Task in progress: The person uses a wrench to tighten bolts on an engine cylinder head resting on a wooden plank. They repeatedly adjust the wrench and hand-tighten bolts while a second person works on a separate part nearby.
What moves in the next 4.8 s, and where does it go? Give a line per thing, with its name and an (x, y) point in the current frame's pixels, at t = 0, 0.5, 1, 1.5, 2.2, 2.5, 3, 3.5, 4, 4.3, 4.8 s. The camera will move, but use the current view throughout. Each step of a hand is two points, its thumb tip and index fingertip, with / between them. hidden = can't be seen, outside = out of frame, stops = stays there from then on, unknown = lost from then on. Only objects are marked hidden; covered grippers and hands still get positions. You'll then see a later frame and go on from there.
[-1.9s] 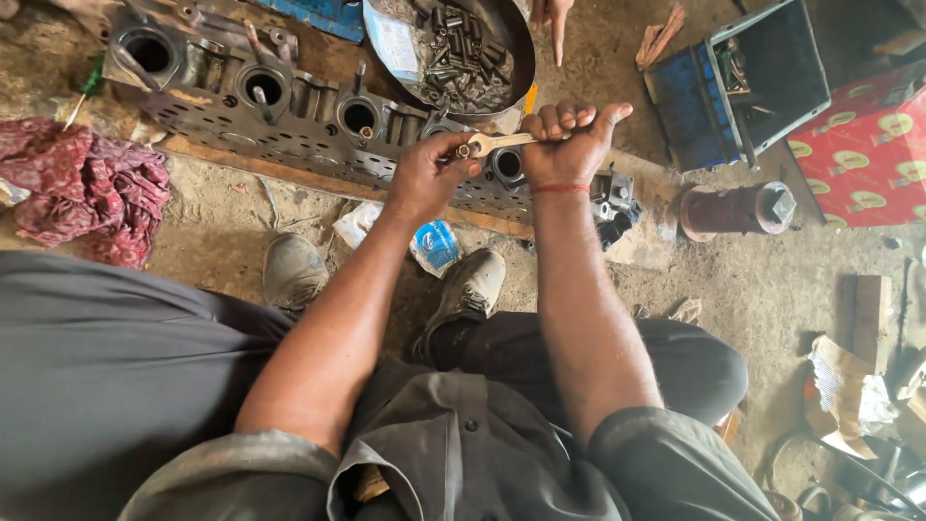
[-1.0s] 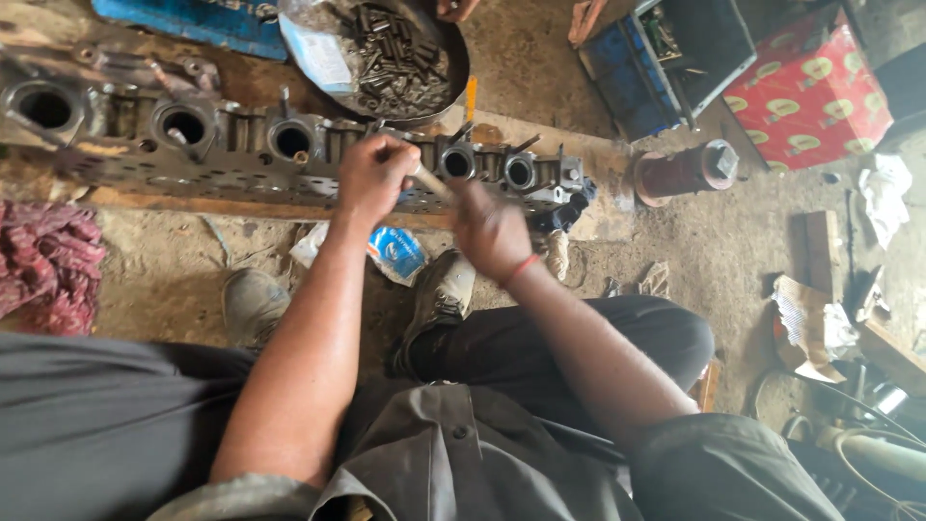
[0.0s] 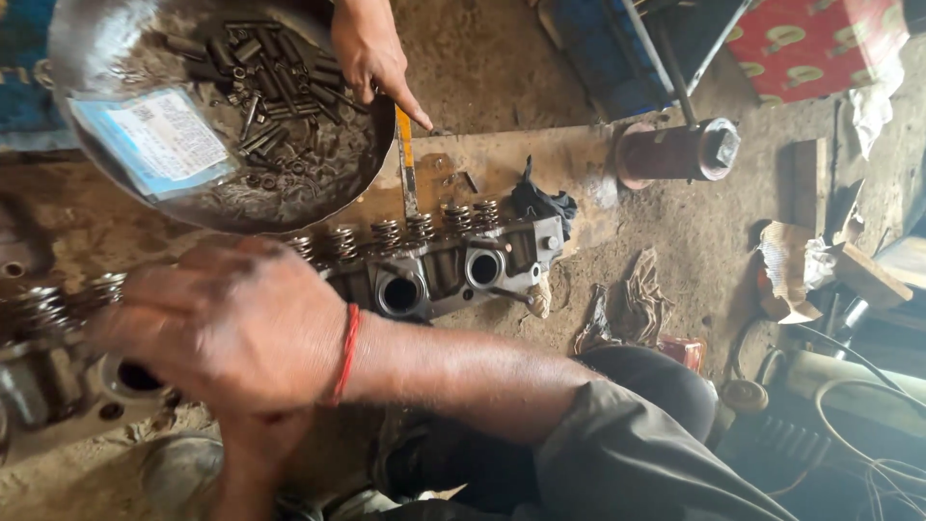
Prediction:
open-ended wrench: (344, 350) (319, 342) (385, 396) (384, 350) (382, 293) (389, 374) (393, 352) (397, 333) (310, 317) (401, 327) (399, 326)
left hand: (315, 392)/(296, 353) (332, 371)/(329, 358) (336, 321)/(341, 324) (318, 326)/(337, 307) (343, 314)/(353, 309) (340, 316)/(343, 318) (350, 329)/(342, 307) (342, 336)/(343, 314) (349, 340)/(339, 317) (346, 339)/(339, 311) (339, 390)/(328, 363)
right hand: (141, 353)/(111, 330) (275, 261)/(235, 245) (436, 431)/(406, 410) (199, 398)/(200, 368) (397, 292)/(413, 269) (401, 388)/(393, 349) (256, 482)/(261, 434) (428, 325)/(411, 302) (194, 268)/(201, 246) (433, 324)/(422, 301) (183, 413)/(221, 362)

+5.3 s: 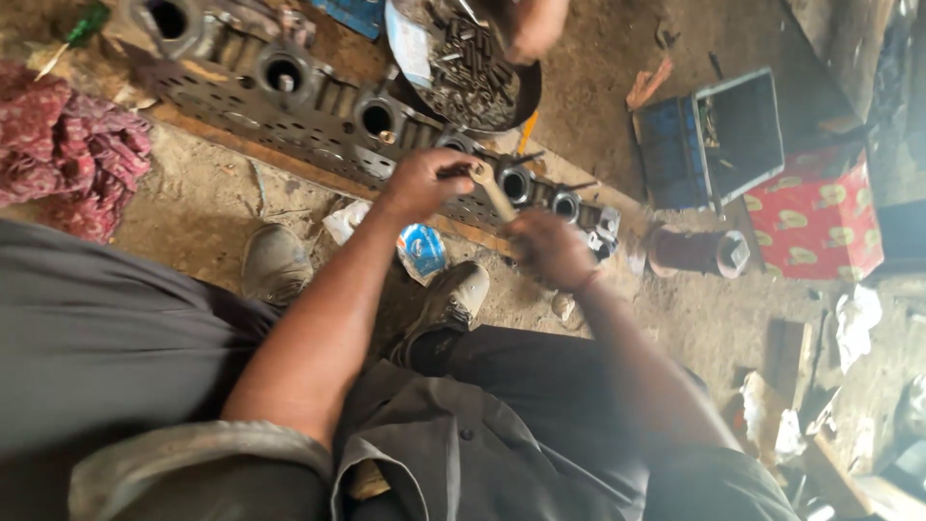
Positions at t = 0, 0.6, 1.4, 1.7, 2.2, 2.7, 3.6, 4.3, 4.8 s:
open-ended wrench: (499, 201) (496, 207) (488, 208) (465, 216) (427, 204) (469, 195) (454, 194) (434, 224) (456, 183)
left hand: (471, 188)/(477, 165) (467, 175)/(475, 163) (473, 181)/(477, 166) (472, 179)/(480, 163) (452, 170)/(475, 163) (466, 163)/(457, 159) (474, 166)/(460, 165) (480, 168)/(470, 175) (475, 164)/(463, 168)
right hand: (522, 219)/(517, 222) (513, 221)/(505, 237) (491, 226)/(490, 224) (441, 269)/(443, 246) (440, 180)/(436, 181) (476, 204)/(474, 202) (462, 202)/(443, 219) (450, 196)/(436, 201) (460, 187)/(451, 201)

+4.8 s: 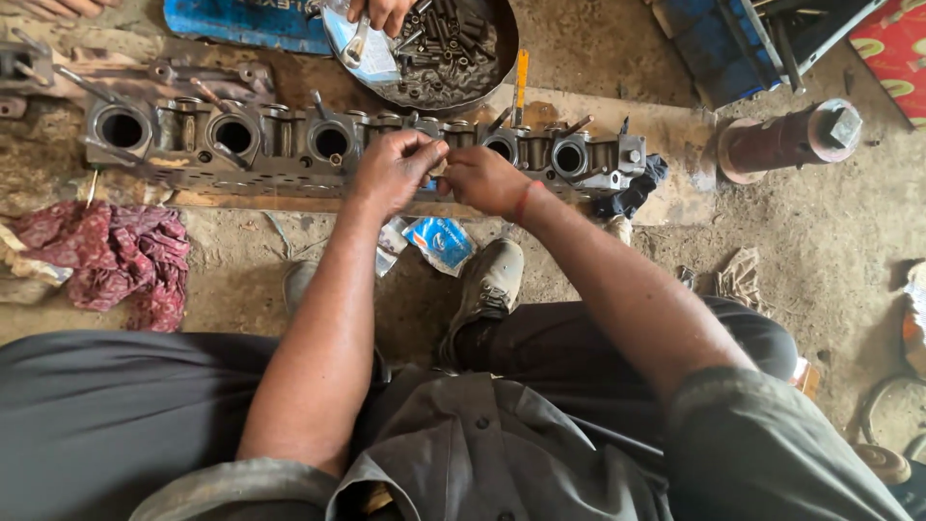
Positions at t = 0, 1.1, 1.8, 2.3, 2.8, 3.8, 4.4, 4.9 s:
open-ended wrench: (441, 169) hidden hidden (439, 180) (457, 182) (453, 186) (455, 198) (454, 204)
long ring spanner: hidden hidden hidden hidden hidden outside (561, 135) (521, 204)
left hand: (447, 145)/(441, 153) (471, 129)/(469, 151) (483, 144)/(476, 155) (447, 171)/(446, 181) (461, 156)/(473, 150) (464, 149)/(471, 147) (470, 174)/(470, 160) (460, 156)/(470, 166)
right hand: (446, 173)/(444, 189) (477, 212)/(474, 229) (459, 222)/(446, 233) (458, 192)/(457, 184) (430, 34)/(426, 23) outside (635, 105)/(644, 88) (569, 246)/(557, 232)

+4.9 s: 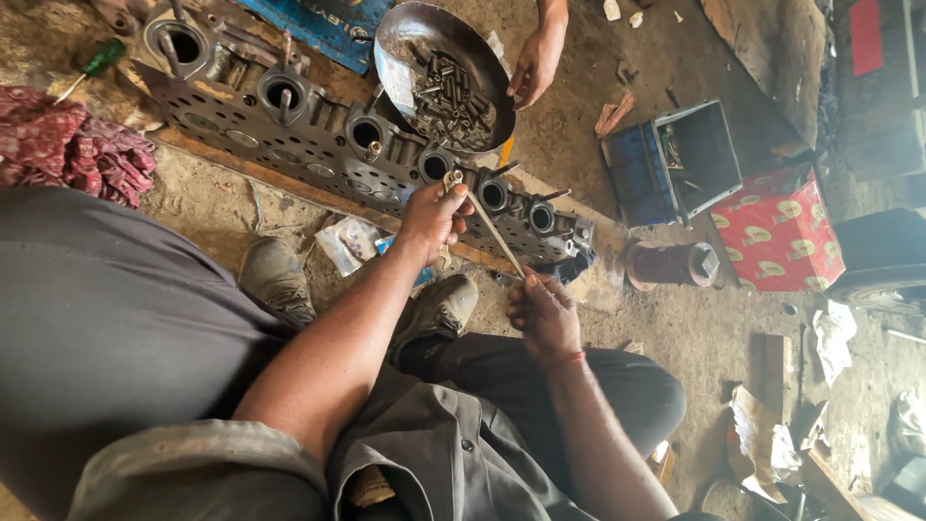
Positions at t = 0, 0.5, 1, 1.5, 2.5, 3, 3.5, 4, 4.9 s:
open-ended wrench: (447, 220) (447, 223) (442, 219) (450, 220) (427, 200) (364, 175) (377, 160) (382, 166) hidden
long ring spanner: (499, 239) (469, 237) (436, 237) (415, 225) (493, 204) (426, 180) (420, 189) (416, 211) (389, 67)
left hand: (467, 182)/(469, 194) (456, 177)/(470, 185) (448, 192)/(467, 190) (429, 209)/(462, 194) (433, 209)/(426, 205) (365, 189)/(381, 190) (377, 169)/(393, 176) (384, 164)/(393, 176) (381, 143)/(379, 143)
right hand: (531, 281)/(521, 270) (468, 247)/(450, 251) (434, 248)/(413, 247) (402, 225)/(389, 230) (498, 215)/(499, 208) (437, 186)/(428, 195) (424, 180)/(416, 188) (410, 220)/(409, 194) outside

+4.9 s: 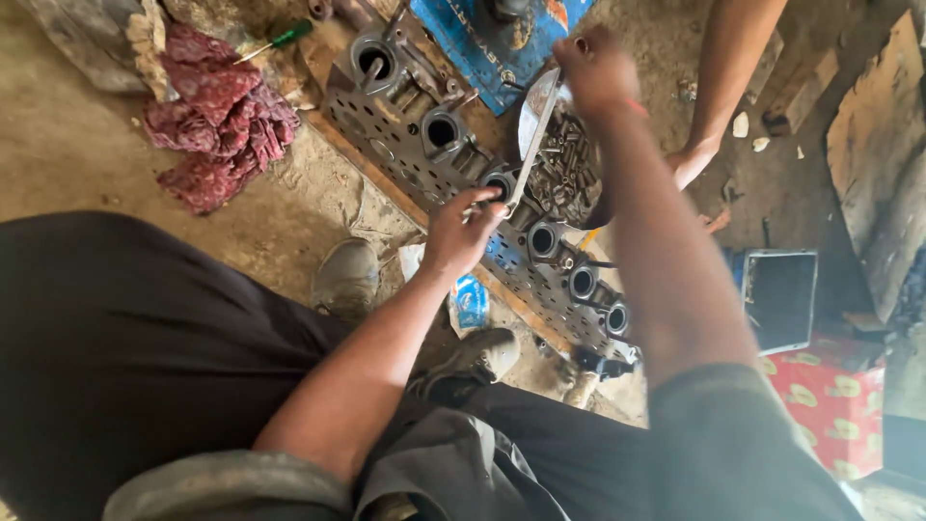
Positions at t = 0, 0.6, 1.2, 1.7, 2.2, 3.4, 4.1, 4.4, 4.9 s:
long ring spanner: (537, 137) (526, 133) (546, 148) (584, 164) (592, 167) (596, 167) (592, 162) stops
left hand: (502, 207)/(497, 202) (511, 201)/(510, 195) (540, 197)/(538, 193) (566, 220)/(560, 214) (574, 217)/(570, 210) (574, 220)/(569, 212) (573, 213)/(568, 206) stops
right hand: (551, 67)/(557, 46) (521, 113)/(570, 58) (547, 262)/(568, 263) (552, 253)/(563, 259) (555, 256)/(562, 255) (573, 254)/(567, 248) (557, 256)/(568, 259) (558, 259)/(562, 251) (560, 257)/(567, 260)

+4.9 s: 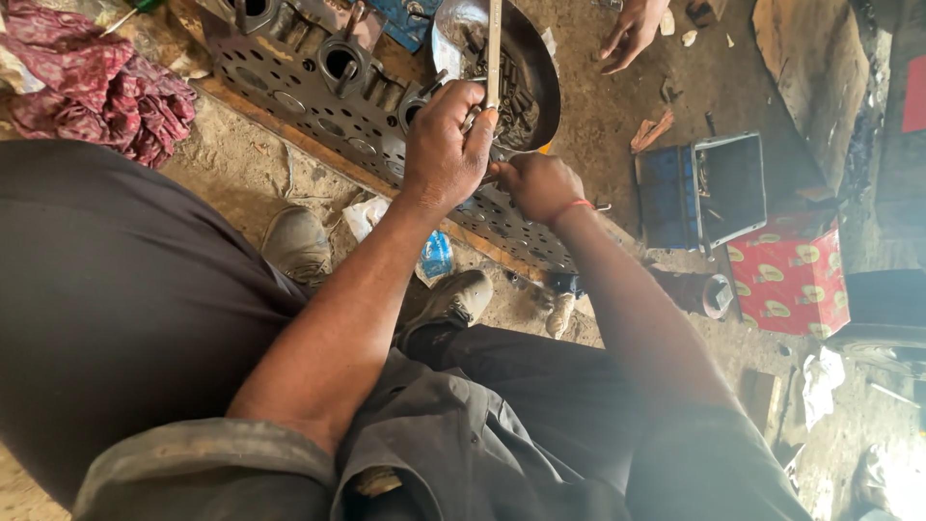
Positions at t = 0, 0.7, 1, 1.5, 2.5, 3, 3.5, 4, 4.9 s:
open-ended wrench: hidden hidden hidden hidden hidden (395, 119) hidden hidden (485, 178)
long ring spanner: (493, 52) (484, 43) (487, 51) (482, 53) (536, 156) (504, 156) (511, 121) (520, 75) (520, 75)
left hand: (490, 110)/(483, 104) (489, 110)/(483, 102) (491, 113)/(484, 105) (493, 114)/(485, 107) (435, 129)/(438, 133) (422, 113)/(421, 134) (440, 141)/(405, 117) (419, 119)/(432, 86) (425, 133)/(425, 126)
right hand: (500, 173)/(508, 174) (495, 182)/(498, 164) (501, 183)/(506, 173) (499, 174)/(510, 173) (495, 126)/(497, 129) (488, 144)/(500, 147) (548, 132)/(548, 109) (479, 103)/(482, 79) (488, 182)/(475, 178)

